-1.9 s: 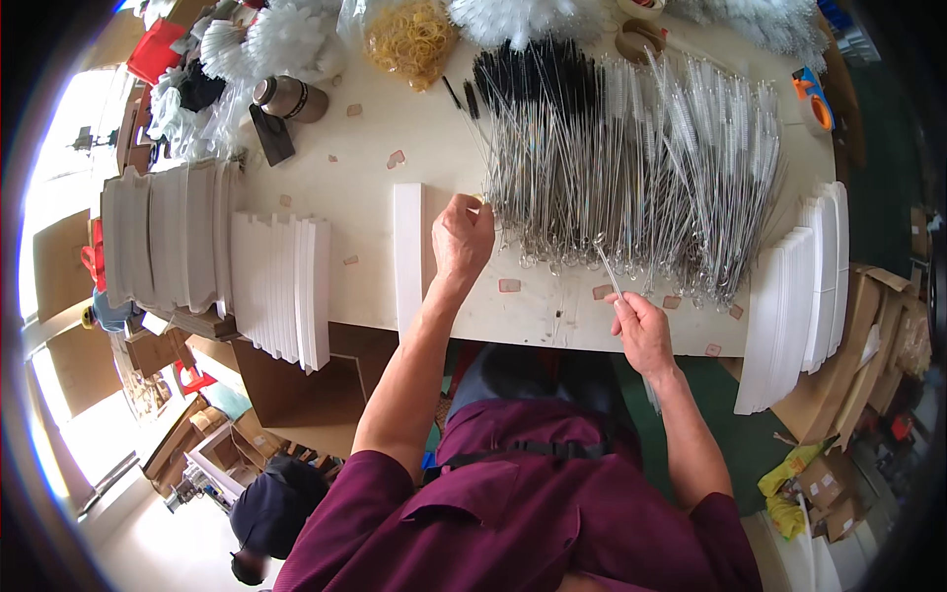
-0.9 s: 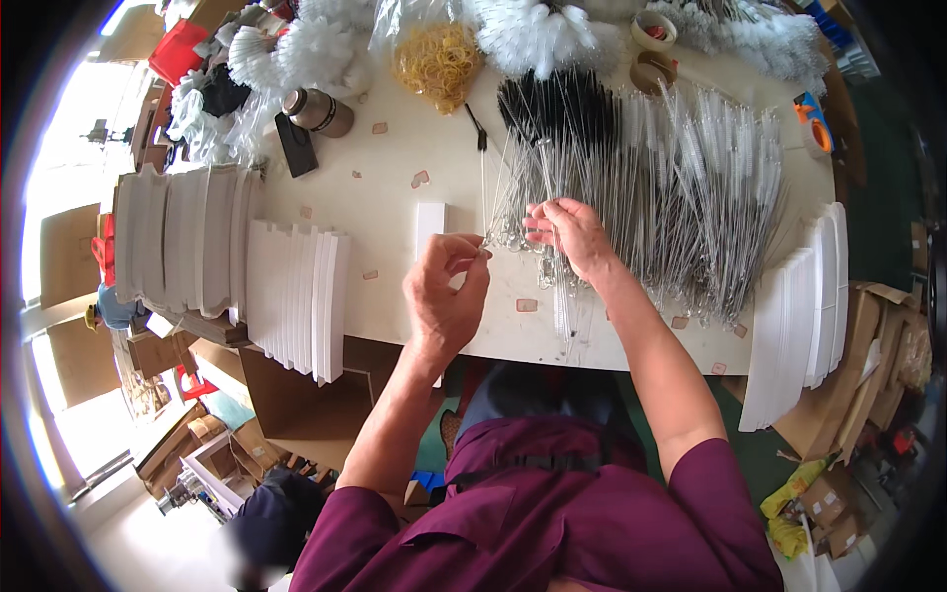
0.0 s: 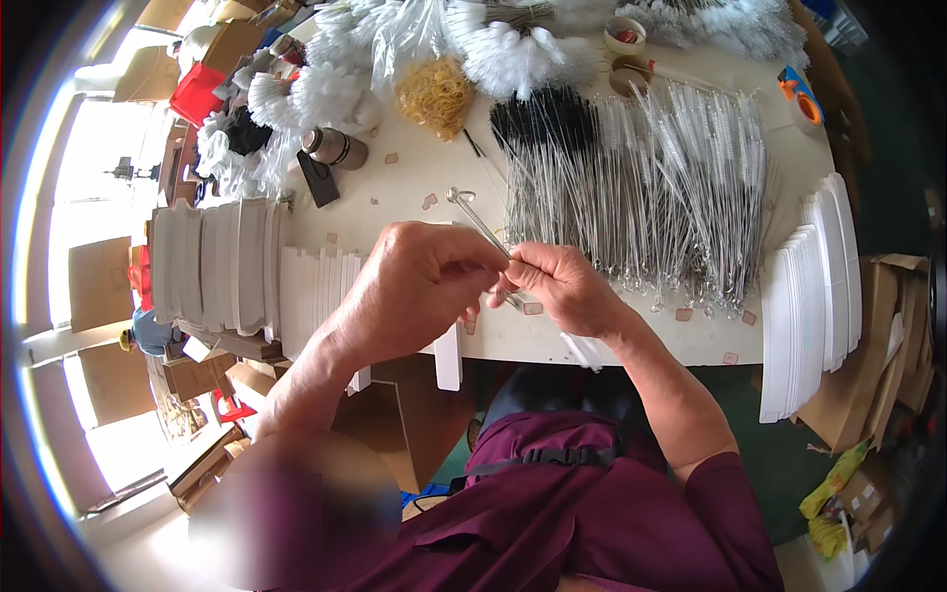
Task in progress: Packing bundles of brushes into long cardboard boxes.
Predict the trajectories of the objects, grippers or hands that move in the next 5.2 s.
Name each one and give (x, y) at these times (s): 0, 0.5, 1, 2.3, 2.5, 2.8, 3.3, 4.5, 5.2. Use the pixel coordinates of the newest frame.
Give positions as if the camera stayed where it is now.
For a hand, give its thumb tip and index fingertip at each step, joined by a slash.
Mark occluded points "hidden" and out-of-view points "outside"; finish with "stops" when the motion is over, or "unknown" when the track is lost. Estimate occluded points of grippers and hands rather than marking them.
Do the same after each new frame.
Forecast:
bundle of black and white wire brushes: (522, 272) (569, 317) (586, 321) (643, 312) (638, 326) (621, 338) (586, 364) (618, 353) (639, 339)
long white cardboard box: (447, 329) (447, 329) (447, 329) (447, 329) (437, 303) (422, 295) (446, 261) (540, 281) (549, 337)
left hand: (487, 279)/(497, 276) (483, 246)/(487, 247) (490, 256)/(492, 259) (490, 325)/(461, 301) (474, 328)/(436, 317) (439, 297)/(459, 297) (467, 241)/(475, 227) (529, 288)/(554, 283) (561, 359)/(559, 340)
right hand: (506, 264)/(503, 290) (568, 307)/(554, 323) (594, 298)/(581, 313) (638, 285)/(621, 297) (632, 301)/(618, 316) (615, 326)/(606, 335) (589, 366)/(586, 370) (563, 359)/(588, 308) (597, 358)/(614, 309)

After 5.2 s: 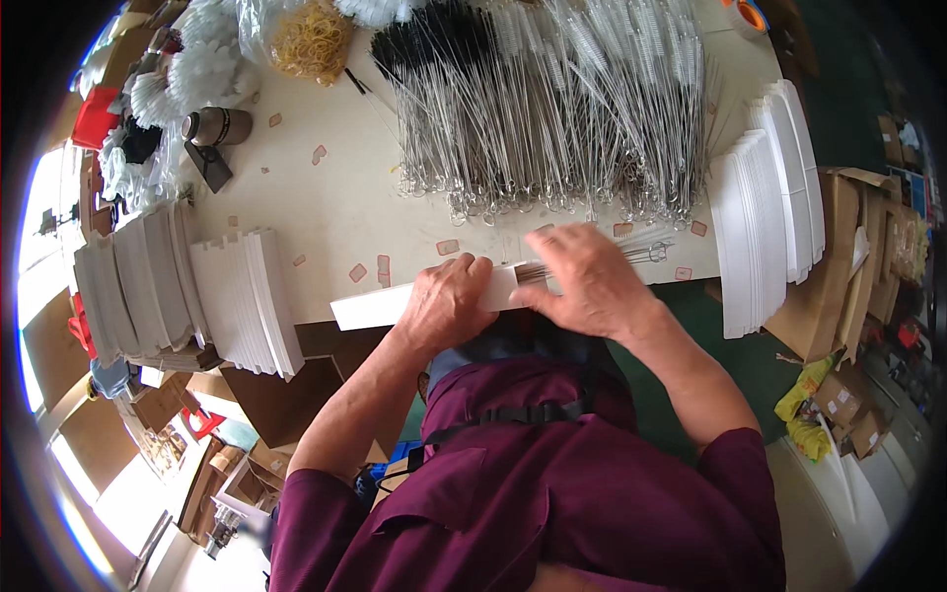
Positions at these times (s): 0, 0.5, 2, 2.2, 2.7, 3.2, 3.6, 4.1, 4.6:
bundle of black and white wire brushes: (570, 266) (535, 271) hidden hidden hidden hidden hidden hidden hidden
long white cardboard box: (426, 299) (442, 305) (496, 315) (506, 310) (510, 310) (514, 311) (506, 311) (494, 313) (316, 286)
left hand: (486, 300)/(478, 280) (503, 297)/(492, 274) (533, 325)/(509, 265) (534, 323)/(515, 272) (535, 318)/(512, 277) (533, 320)/(512, 280) (527, 316)/(506, 278) (512, 317)/(498, 285) (323, 294)/(318, 301)
right hand: (524, 295)/(534, 236) (540, 236)/(551, 244) (542, 292)/(523, 272) (537, 296)/(529, 281) (532, 297)/(531, 289) (531, 284)/(533, 294) (520, 301)/(522, 277) (514, 307)/(509, 278) (524, 292)/(521, 291)

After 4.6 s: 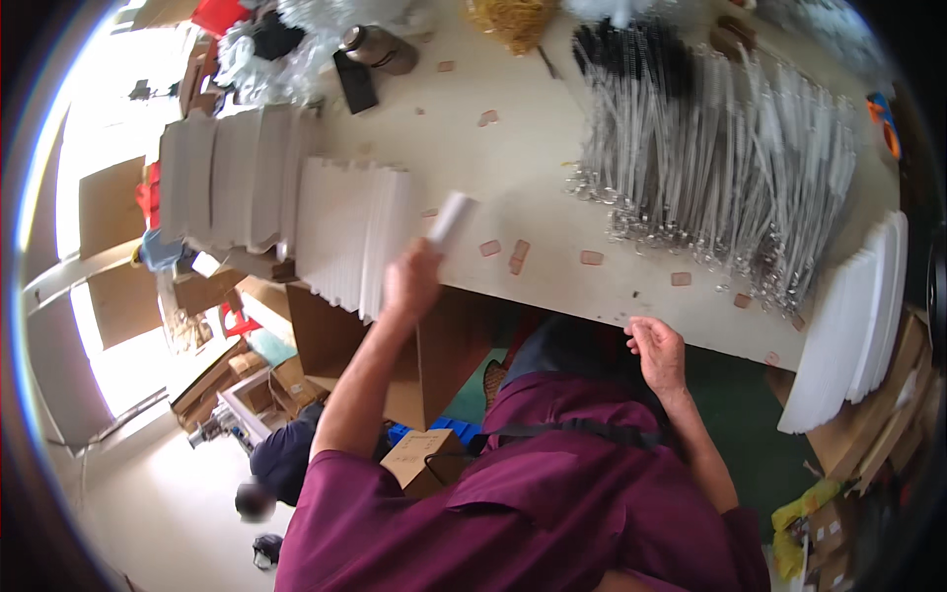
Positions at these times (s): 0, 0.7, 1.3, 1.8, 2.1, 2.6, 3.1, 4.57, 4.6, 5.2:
long white cardboard box: (436, 244) (387, 241) hidden hidden hidden hidden hidden hidden hidden hidden
long white cardboard box: hidden (822, 330) (817, 332) (826, 332) (724, 300) (671, 286) (630, 286) (610, 312) (611, 312) (629, 325)
left hand: (435, 254)/(427, 258) (462, 253)/(452, 243) (570, 286)/(572, 268) (615, 302)/(625, 283) (696, 342)/(738, 296) (644, 299)/(680, 261) (635, 311)/(663, 260) (638, 335)/(651, 299) (638, 336)/(650, 299) (633, 350)/(632, 317)
right hand: (635, 323)/(629, 320) (787, 367)/(817, 355) (791, 375)/(822, 361) (809, 376)/(841, 360) (725, 344)/(752, 296) (719, 326)/(727, 305) (719, 304)/(732, 285) (650, 340)/(668, 299) (650, 343)/(667, 302) (638, 353)/(658, 316)

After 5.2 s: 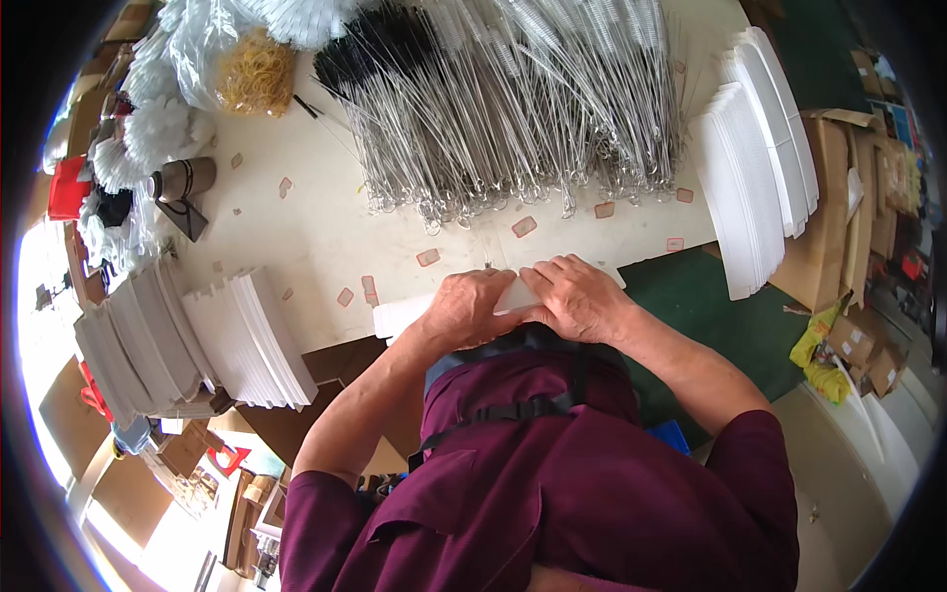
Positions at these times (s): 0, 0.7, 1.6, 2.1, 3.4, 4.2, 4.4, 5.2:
long white cardboard box: (500, 297) (513, 308) (536, 321) (529, 315) (512, 290) (503, 330) (510, 324) (520, 316)
left hand: (521, 316)/(506, 285) (512, 330)/(501, 317) (487, 348)/(464, 354) (498, 334)/(474, 335) (526, 310)/(497, 293) (535, 321)/(521, 294) (536, 316)/(517, 292) (536, 313)/(515, 281)
right hand: (526, 317)/(528, 272) (531, 314)/(554, 298) (549, 280)/(575, 291) (566, 251)/(591, 267) (549, 275)/(556, 255) (530, 310)/(539, 311) (538, 298)/(540, 290) (524, 299)/(530, 294)

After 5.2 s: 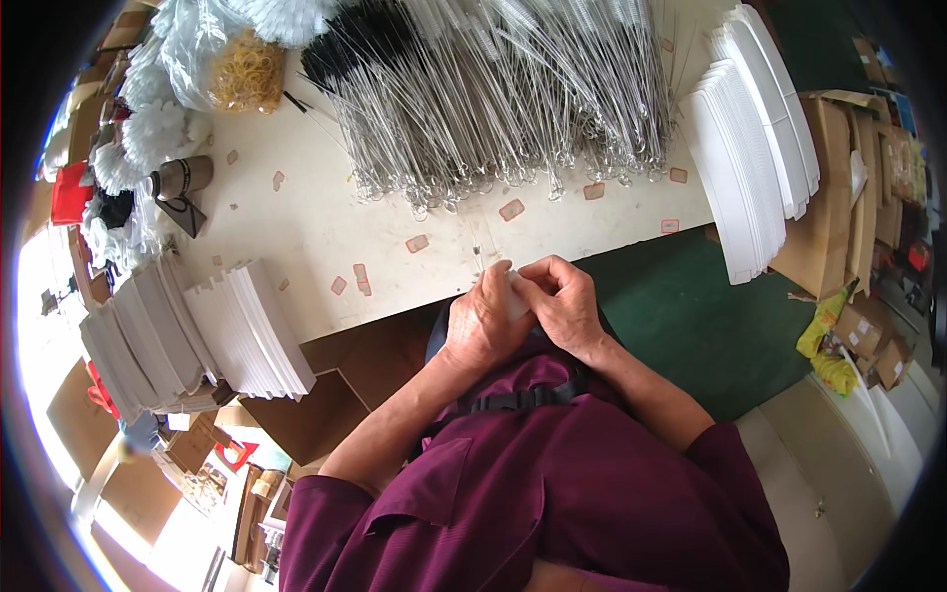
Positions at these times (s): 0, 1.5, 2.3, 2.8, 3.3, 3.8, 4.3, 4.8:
long white cardboard box: (511, 300) (498, 292) (351, 295) (348, 282) stops
bundle of white wire brushes: hidden hidden hidden hidden hidden (659, 64) (639, 74) (666, 67)
left hand: (528, 297)/(505, 264) (508, 301)/(490, 268) (391, 281)/(374, 241) (377, 281)/(362, 246) (376, 280)/(360, 247) (377, 280)/(359, 246) (482, 209)/(476, 174) (641, 150)/(650, 101)
right hand: (515, 283)/(521, 277) (504, 301)/(506, 259) (671, 167)/(672, 165) (669, 124)/(667, 130) (670, 104)/(672, 98) (672, 101)/(678, 108) (637, 112)/(644, 121) (672, 105)/(683, 121)

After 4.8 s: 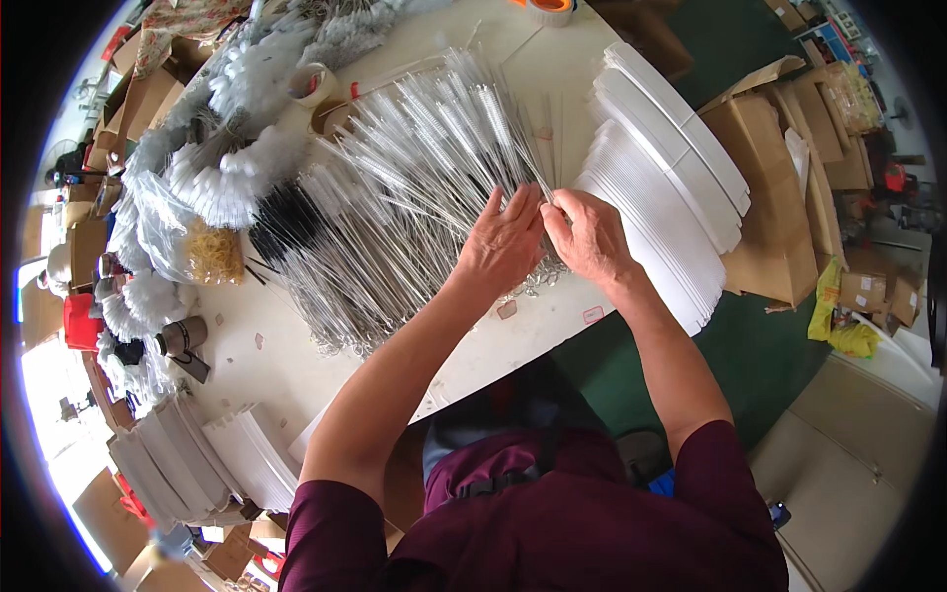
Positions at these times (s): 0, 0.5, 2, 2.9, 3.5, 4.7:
bundle of white wire brushes: (533, 170) (542, 174) (525, 264) (527, 263) (523, 298) (350, 306)
left hand: (543, 254)/(538, 203) (538, 235)/(531, 204) (488, 375)/(501, 368) (502, 385)/(517, 396) (389, 343)/(389, 338) (299, 370)/(293, 371)
right hand: (547, 207)/(564, 218) (573, 234)/(562, 217) (538, 248)/(507, 254) (545, 236)/(508, 244) (518, 301)/(504, 305) (346, 296)/(342, 317)

